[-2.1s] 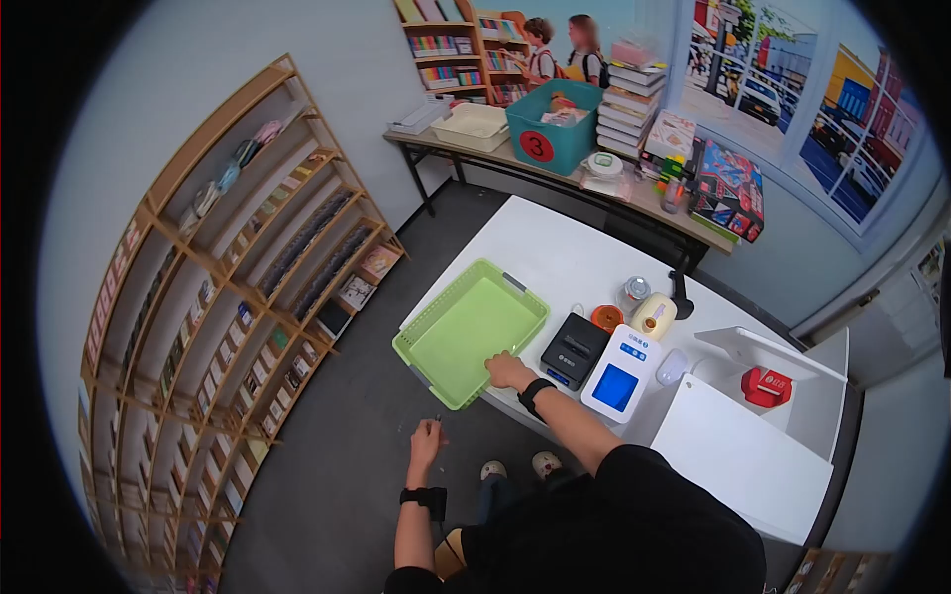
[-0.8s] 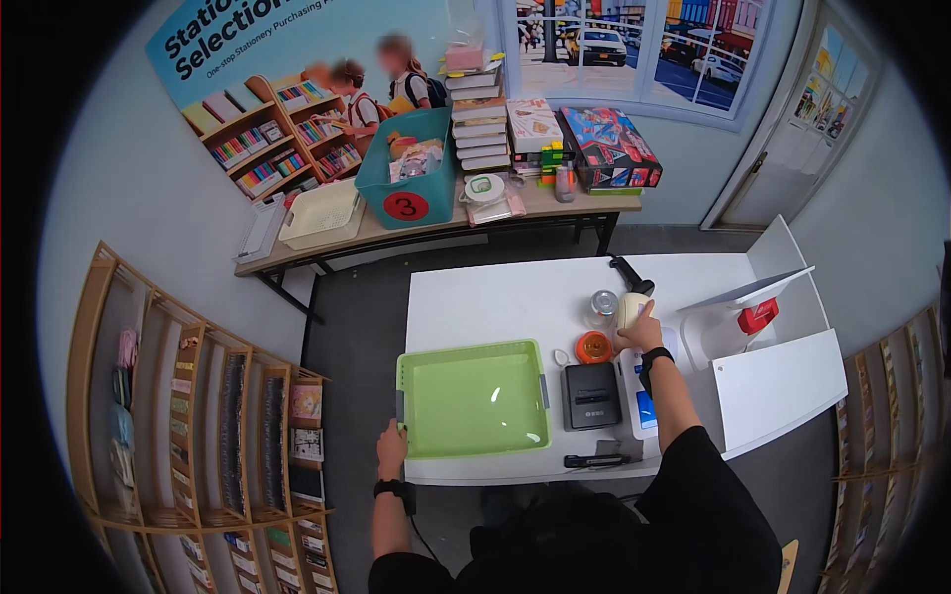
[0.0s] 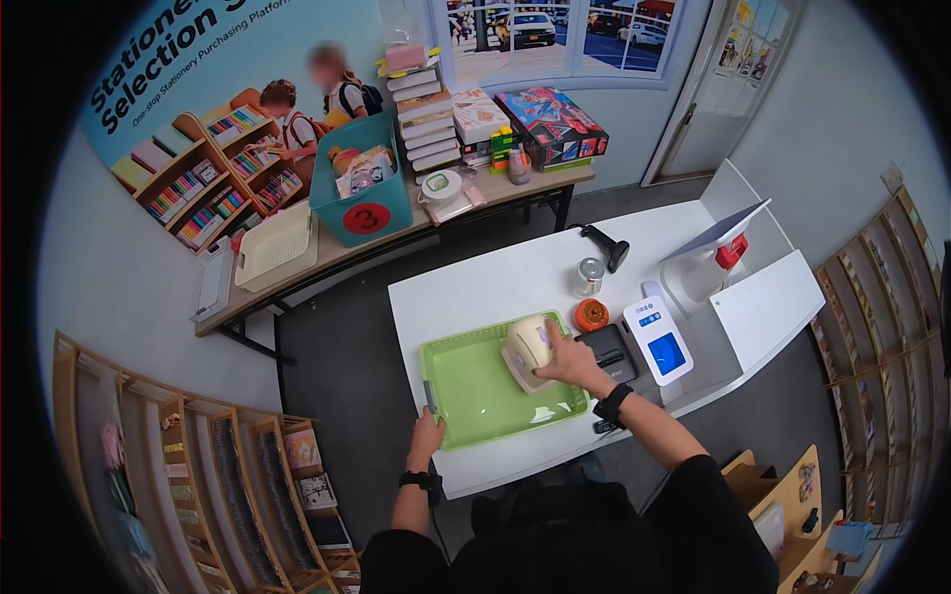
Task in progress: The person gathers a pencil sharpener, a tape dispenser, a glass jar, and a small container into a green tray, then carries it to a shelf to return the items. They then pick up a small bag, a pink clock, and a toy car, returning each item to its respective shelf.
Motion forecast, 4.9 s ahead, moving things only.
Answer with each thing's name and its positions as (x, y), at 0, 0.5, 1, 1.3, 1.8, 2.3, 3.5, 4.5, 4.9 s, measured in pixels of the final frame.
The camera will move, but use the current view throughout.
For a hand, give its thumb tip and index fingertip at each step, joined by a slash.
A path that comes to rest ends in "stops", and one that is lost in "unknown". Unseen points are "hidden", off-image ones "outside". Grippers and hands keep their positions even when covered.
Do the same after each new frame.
green plastic tray: (501, 380) (487, 385) stops
cream pencil sharpener: (529, 350) (508, 356) (502, 350) stops
round orange pot: (591, 315) (591, 315) (584, 314) (579, 312) (471, 356) (447, 395) stops
clear glass jar: (588, 276) (588, 276) (588, 276) (588, 276) (588, 276) (588, 276) (577, 276) (472, 384) (476, 382)
left hand: (441, 419)/(428, 408) (435, 435)/(414, 424) (445, 443)/(421, 437) (434, 435)/(405, 427) (468, 377)/(459, 353) (450, 389)/(441, 390) (455, 408)/(426, 395) (458, 414)/(440, 391) (433, 407)/(416, 386)
right hand: (541, 374)/(552, 321) (528, 349)/(542, 318) (586, 329)/(583, 301) (580, 327)/(580, 296) (487, 381)/(459, 332) (533, 303)/(533, 282) (579, 286)/(585, 261) (482, 399)/(474, 372) (534, 303)/(536, 295)

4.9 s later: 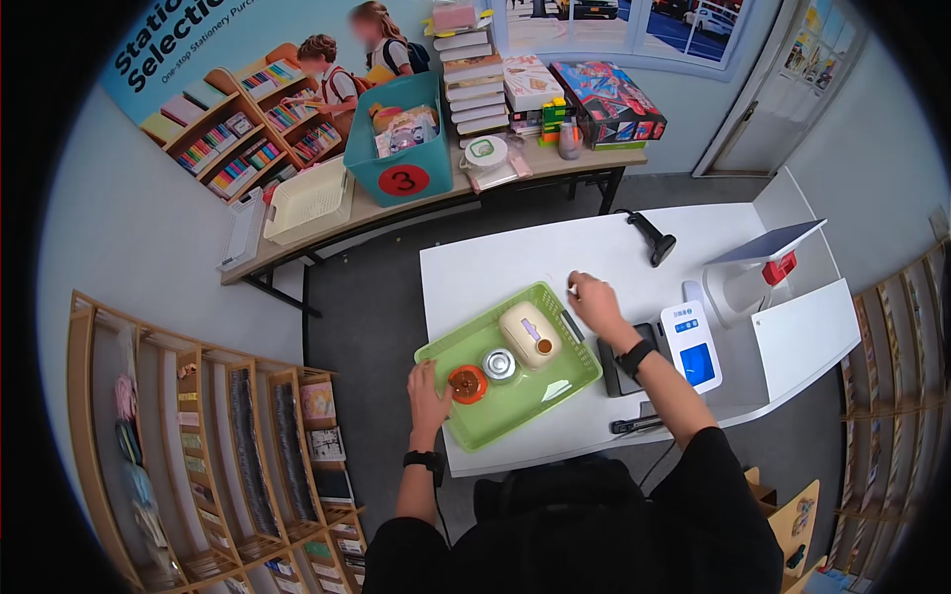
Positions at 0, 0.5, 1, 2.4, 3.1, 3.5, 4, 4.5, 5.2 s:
green plastic tray: (507, 367) (505, 366) (504, 365) (557, 523) outside outside outside outside hidden
cream pencil sharpener: (530, 334) (530, 334) (530, 334) (597, 540) outside outside outside outside hidden
round orange pot: (467, 385) (467, 385) (467, 385) (525, 495) outside outside outside outside hidden
clear glass jar: (499, 365) (499, 365) (499, 365) (557, 512) outside outside outside outside hidden
small clear gray container: (593, 321) (591, 320) (551, 315) hidden outside outside outside outside hidden
left hand: (451, 387)/(436, 363) (457, 417)/(447, 407) (444, 406)/(445, 398) (475, 500)/(494, 495) outside outside outside outside unknown
right hand: (570, 294)/(573, 285) (595, 322)/(592, 310) (560, 328)/(547, 304) (531, 564)/(538, 568) outside outside outside outside unknown

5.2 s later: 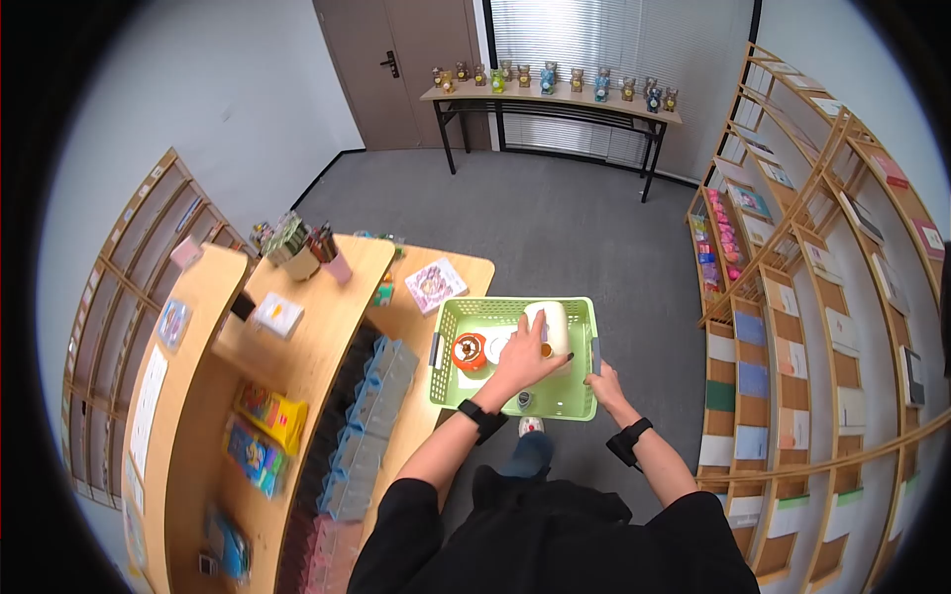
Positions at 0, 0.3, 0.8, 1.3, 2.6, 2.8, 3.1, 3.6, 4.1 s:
green plastic tray: (514, 358) (507, 291) (505, 239) (506, 207) (470, 248) (469, 250) (469, 252) (468, 252) (476, 242)
cream pencil sharpener: (547, 330) (535, 267) (532, 213) (532, 184) (323, 295) (314, 312) (309, 316) stops
round orange pot: (470, 352) (469, 290) (472, 245) (471, 216) (442, 266) (443, 268) (441, 269) (439, 270) hidden
clear glass jar: (499, 347) (493, 287) (489, 238) hidden (464, 249) (466, 251) (465, 252) (463, 254) (472, 248)
small clear gray container: (525, 398) (518, 329) (523, 265) (530, 223) (499, 262) (499, 265) (497, 270) (497, 268) (510, 251)
left hand: (562, 357)/(540, 310) (547, 279)/(527, 237) (539, 218)/(527, 189) (511, 181)/(533, 161) (329, 302)/(295, 288) (316, 318)/(287, 301) (314, 324)/(286, 304) (342, 259)/(323, 237) (479, 240)/(458, 211)
right hand: (586, 377)/(587, 357) (570, 306)/(570, 292) (560, 236)/(554, 227) (550, 192)/(542, 189) (523, 218)/(508, 215) (526, 220)/(509, 217) (527, 226)/(513, 222) (526, 223)/(509, 219) (525, 206)/(506, 205)

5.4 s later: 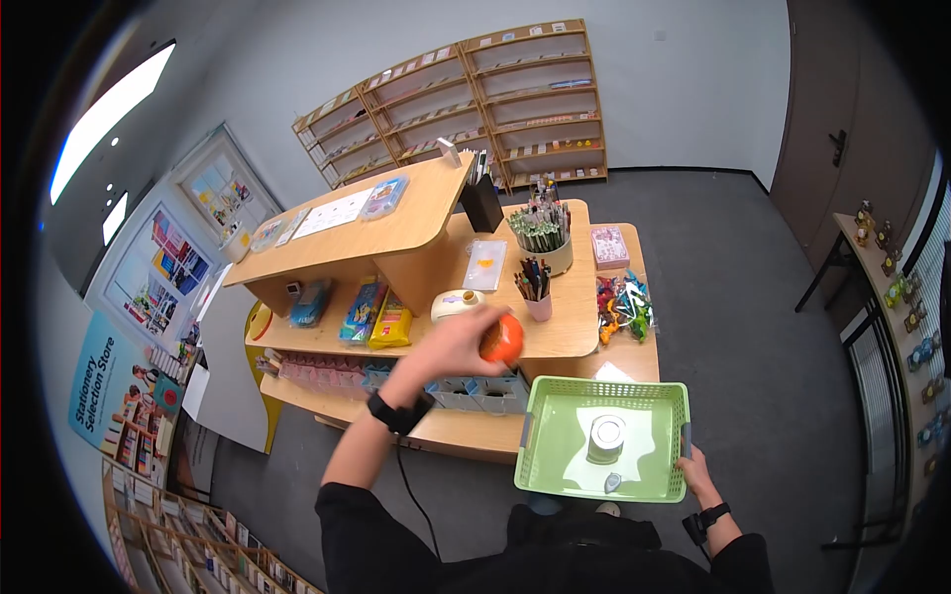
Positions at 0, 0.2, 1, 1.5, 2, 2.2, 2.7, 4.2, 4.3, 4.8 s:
green plastic tray: (603, 440) (600, 435) (575, 426) (561, 424) (560, 427) (558, 426) (567, 430) (341, 477) (337, 475) (331, 443)
round orange pot: (501, 339) (427, 246) (416, 209) (410, 210) stops
clear glass jar: (606, 437) (607, 434) (582, 425) (569, 425) (567, 426) (564, 426) (572, 429) (339, 470) (329, 467) (273, 406)
small clear gray container: (612, 481) (607, 479) (576, 468) (560, 466) (559, 467) (555, 469) (570, 473) (359, 505) (355, 505) (342, 469)
left hand: (501, 364)/(508, 310) (429, 265)/(427, 223) (415, 221)/(417, 192) (413, 220)/(409, 195) (396, 225)/(406, 194) (409, 219)/(403, 195) (386, 272)/(379, 245) (334, 482)/(328, 451) (326, 481)/(319, 452) (267, 420)/(264, 392)
right hand: (679, 464)/(675, 438) (673, 469)/(671, 441) (640, 465)/(640, 442) (624, 464)/(626, 440) (622, 468)/(625, 442) (619, 469)/(621, 443) (637, 464)/(637, 436) (383, 476)/(386, 459) (375, 474)/(380, 457) (361, 440)/(364, 427)

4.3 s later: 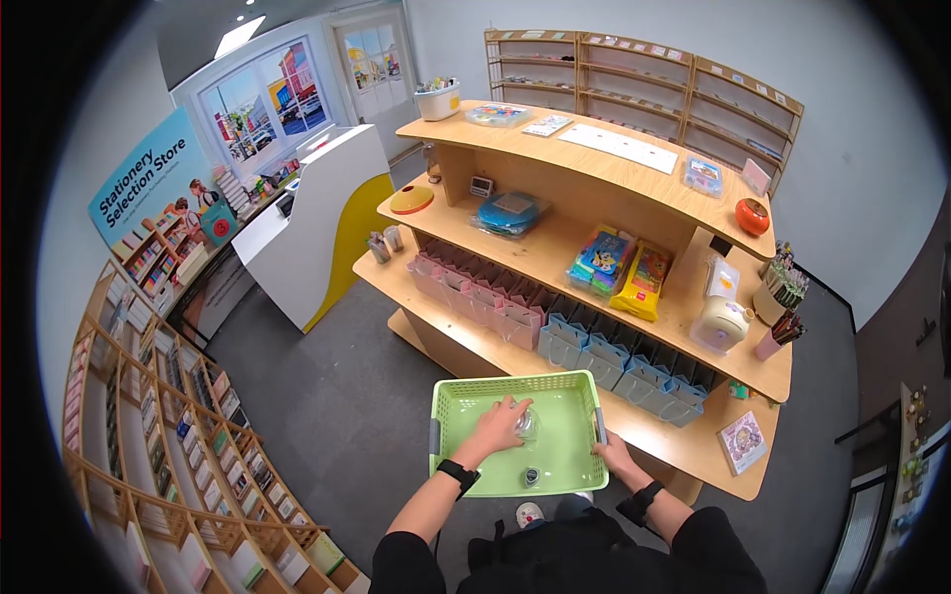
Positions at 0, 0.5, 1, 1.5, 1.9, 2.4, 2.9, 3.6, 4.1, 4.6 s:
green plastic tray: (519, 434) (513, 388) (525, 357) (527, 341) (516, 336) (509, 332) (496, 339) (435, 348) (321, 298) (293, 269)
clear glass jar: (523, 423) (486, 319) (526, 245) (555, 236) stops
small clear gray container: (530, 477) (521, 426) (520, 393) (507, 369) (492, 360) (484, 356) (453, 323) (408, 272) (299, 271) (278, 258)
left hand: (518, 441)/(530, 402) (476, 334)/(491, 295) (519, 251)/(532, 226) (548, 239)/(565, 217) (552, 238)/(571, 216) (490, 304)/(515, 311) (470, 367)/(480, 378) (409, 280)/(414, 266) (298, 274)/(305, 266) (277, 261)/(279, 258)
right hand: (592, 449)/(591, 430) (578, 403)/(575, 388) (581, 386)/(588, 369) (559, 387)/(575, 374) (535, 383)/(558, 375) (528, 381)/(549, 371) (517, 391)/(536, 381) (478, 379)/(491, 363) (363, 313)/(371, 302) (321, 273)/(329, 270)

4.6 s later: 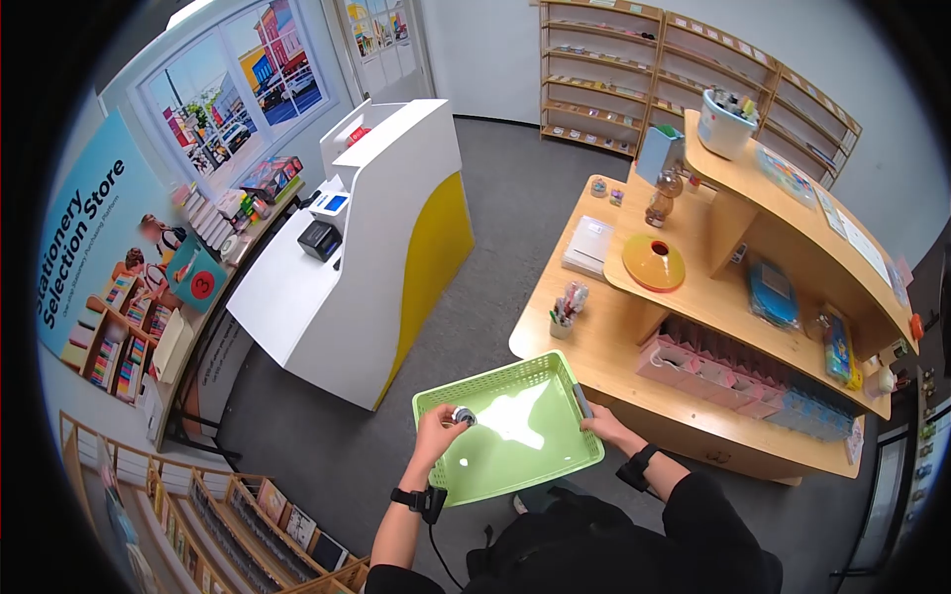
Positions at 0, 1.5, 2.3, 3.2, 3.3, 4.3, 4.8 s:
green plastic tray: (508, 429) (434, 351) (454, 323) (446, 213) (446, 198) (400, 122) (400, 122)
small clear gray container: (462, 417) (393, 305) (408, 277) (379, 181) (369, 170) (448, 118) (561, 115)
clear cup of markers: (562, 318) (587, 330) (594, 339) hidden hidden hidden hidden
left hand: (466, 426)/(461, 414) (392, 310)/(391, 303) (410, 282)/(408, 274) (376, 185)/(377, 180) (369, 174)/(370, 169) (447, 120)/(448, 114) (559, 114)/(563, 117)
right hand: (580, 425)/(574, 408) (573, 324)/(595, 327) (558, 342)/(567, 357) (490, 219)/(496, 214) (491, 206)/(498, 199) (458, 107)/(455, 104) (557, 117)/(561, 107)

